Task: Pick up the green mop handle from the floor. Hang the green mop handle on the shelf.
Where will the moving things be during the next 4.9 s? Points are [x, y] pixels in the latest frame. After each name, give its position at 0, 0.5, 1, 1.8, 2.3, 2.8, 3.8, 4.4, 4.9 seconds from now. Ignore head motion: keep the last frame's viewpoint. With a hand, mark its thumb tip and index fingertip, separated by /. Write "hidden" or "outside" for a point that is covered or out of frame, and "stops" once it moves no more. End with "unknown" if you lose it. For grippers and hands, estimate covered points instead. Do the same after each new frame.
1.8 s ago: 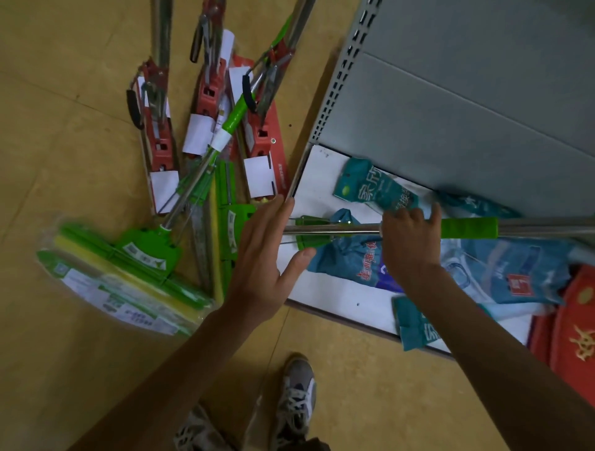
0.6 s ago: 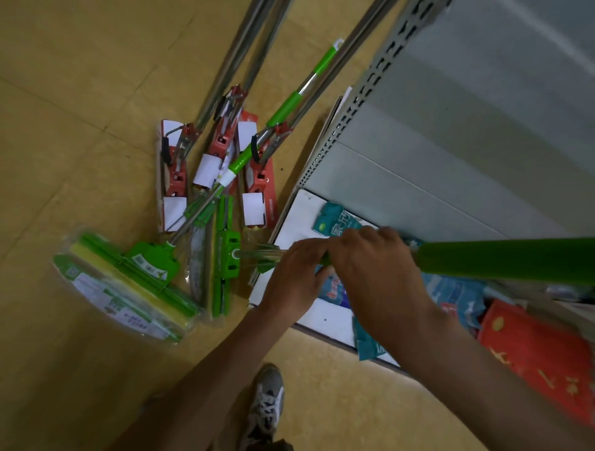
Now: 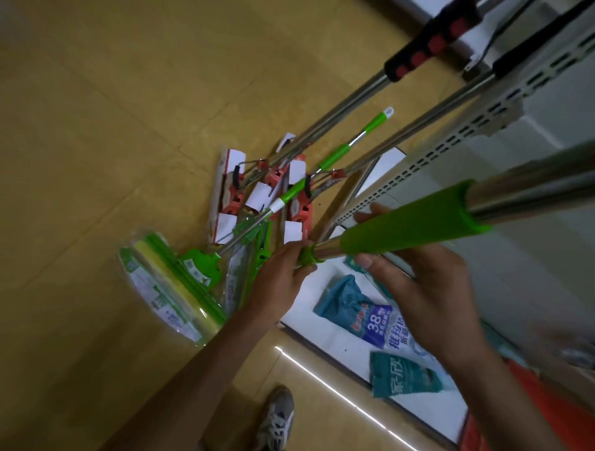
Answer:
green sponge mop with steel handle: [311, 253] [225, 230] [194, 215] [198, 211] hidden hidden hidden hidden hidden
left hand: [313, 266]/[312, 246] [246, 239]/[242, 213] [217, 219]/[212, 197] [205, 196]/[207, 170] [69, 86]/outside unknown
right hand: [357, 260]/[359, 233] [214, 206]/[227, 165] [154, 178]/[169, 136] [144, 140]/[158, 94] unknown

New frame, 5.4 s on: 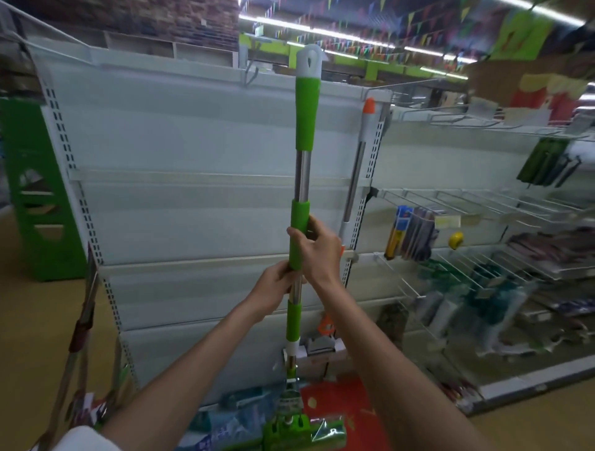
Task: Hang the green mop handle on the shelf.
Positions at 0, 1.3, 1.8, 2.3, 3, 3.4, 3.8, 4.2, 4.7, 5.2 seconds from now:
green sponge mop with steel handle: [296, 296] [258, 277] [253, 274] [250, 269] [255, 271] [256, 264] [252, 255] [249, 253] [249, 250] [242, 245]
left hand: [297, 270]/[303, 271] [257, 250]/[264, 252] [257, 247]/[260, 242] [248, 225]/[252, 222] [253, 219]/[258, 219] [254, 217]/[259, 218] [250, 210]/[255, 211] [251, 210]/[252, 209] [257, 229]/[255, 233] [251, 224]/[250, 229]
right hand: [290, 228]/[296, 218] [247, 212]/[252, 213] [243, 213]/[249, 216] [241, 212]/[245, 214] [246, 207]/[250, 212] [246, 206]/[250, 211] [242, 201]/[245, 204] [243, 184]/[245, 187] [245, 179]/[247, 179] [241, 176]/[243, 178]

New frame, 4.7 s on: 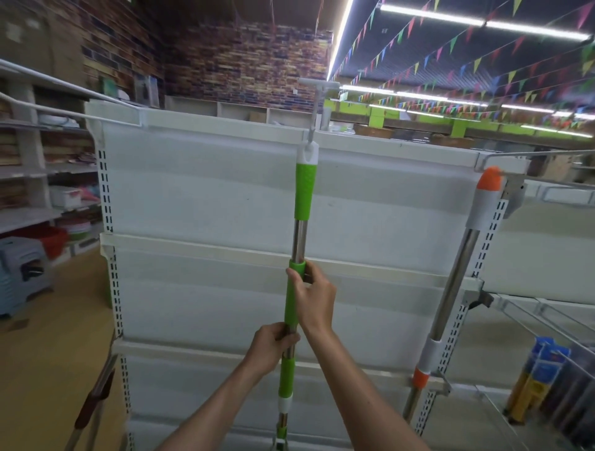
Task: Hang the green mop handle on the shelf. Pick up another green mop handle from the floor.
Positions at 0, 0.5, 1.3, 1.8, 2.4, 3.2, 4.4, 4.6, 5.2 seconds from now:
green sponge mop with steel handle: [289, 349] [282, 338] [283, 331] [288, 357] [288, 357] [288, 357] hidden hidden hidden
left hand: [299, 336]/[295, 343] [293, 325]/[290, 332] [280, 332]/[272, 322] [210, 351]/[202, 336] outside outside outside outside outside
right hand: [290, 269]/[292, 269] [286, 262]/[289, 264] [285, 266]/[290, 264] [235, 284]/[260, 271] outside outside outside outside outside

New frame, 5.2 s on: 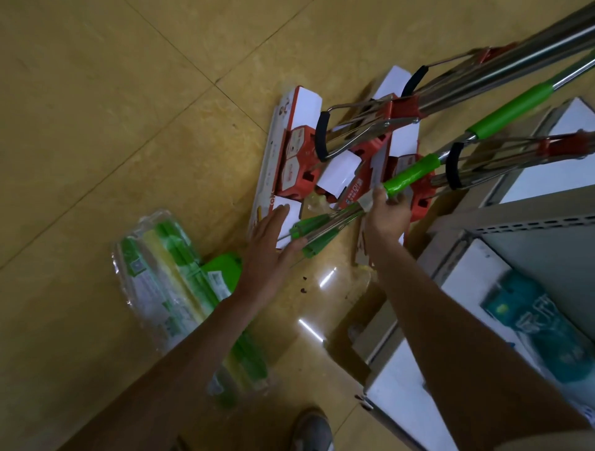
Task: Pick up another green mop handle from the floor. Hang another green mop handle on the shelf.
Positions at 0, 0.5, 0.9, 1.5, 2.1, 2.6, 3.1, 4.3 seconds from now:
green sponge mop with steel handle: [414, 173] [417, 166] [405, 166] [418, 235] [407, 342] hidden hidden hidden
left hand: [303, 237]/[286, 206] [314, 233]/[293, 193] [312, 249]/[295, 212] [351, 287]/[335, 243] [319, 353]/[303, 299] outside unknown
right hand: [379, 186]/[383, 188] [378, 184]/[376, 192] [366, 186]/[365, 193] [366, 242]/[355, 255] [508, 336]/[484, 312] unknown

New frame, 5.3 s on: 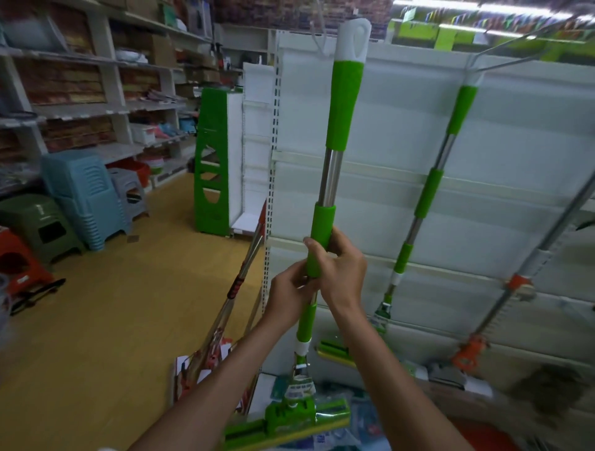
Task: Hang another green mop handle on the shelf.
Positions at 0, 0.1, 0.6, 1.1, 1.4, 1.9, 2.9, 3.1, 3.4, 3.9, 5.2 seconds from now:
green sponge mop with steel handle: [311, 296] [320, 295] [357, 302] [390, 305] [407, 305] [409, 287] [387, 268] [385, 267] [386, 263] [390, 260] [358, 348]
left hand: [319, 278]/[320, 266] [335, 278]/[335, 267] [385, 290]/[395, 275] [416, 287]/[431, 279] [440, 284]/[452, 283] [459, 266]/[469, 261] [431, 246]/[438, 243] [434, 240]/[445, 235] [439, 231]/[446, 229] [424, 227]/[432, 231] [422, 223]/[407, 200]
right hand: [306, 239]/[312, 228] [323, 239]/[329, 230] [385, 248]/[391, 245] [419, 243]/[430, 233] [445, 242]/[452, 236] [461, 227]/[466, 222] [438, 211]/[442, 212] [435, 209]/[439, 210] [431, 203]/[435, 205] [427, 199]/[432, 203] [428, 193]/[452, 183]

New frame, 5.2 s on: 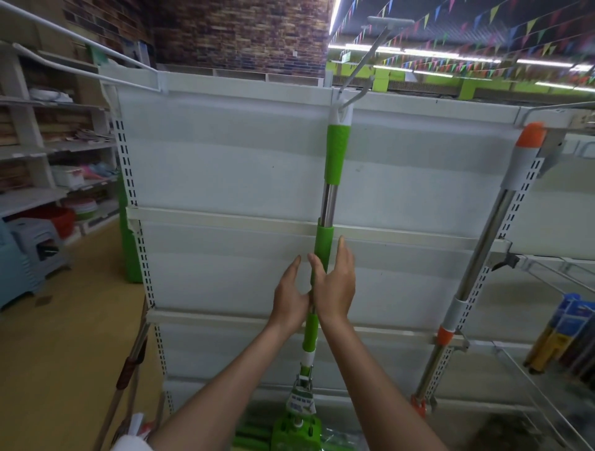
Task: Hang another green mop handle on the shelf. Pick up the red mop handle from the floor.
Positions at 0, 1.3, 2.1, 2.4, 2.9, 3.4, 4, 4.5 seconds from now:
left hand: [315, 288]/[298, 259] outside outside outside [61, 335]/[66, 314] [107, 376]/[116, 360] [122, 377]/[129, 358] [112, 379]/[120, 364]
right hand: [312, 253]/[342, 237] outside outside outside/[13, 295] [70, 336]/[104, 320] [113, 358]/[142, 350] [128, 356]/[148, 346] [116, 358]/[127, 348]

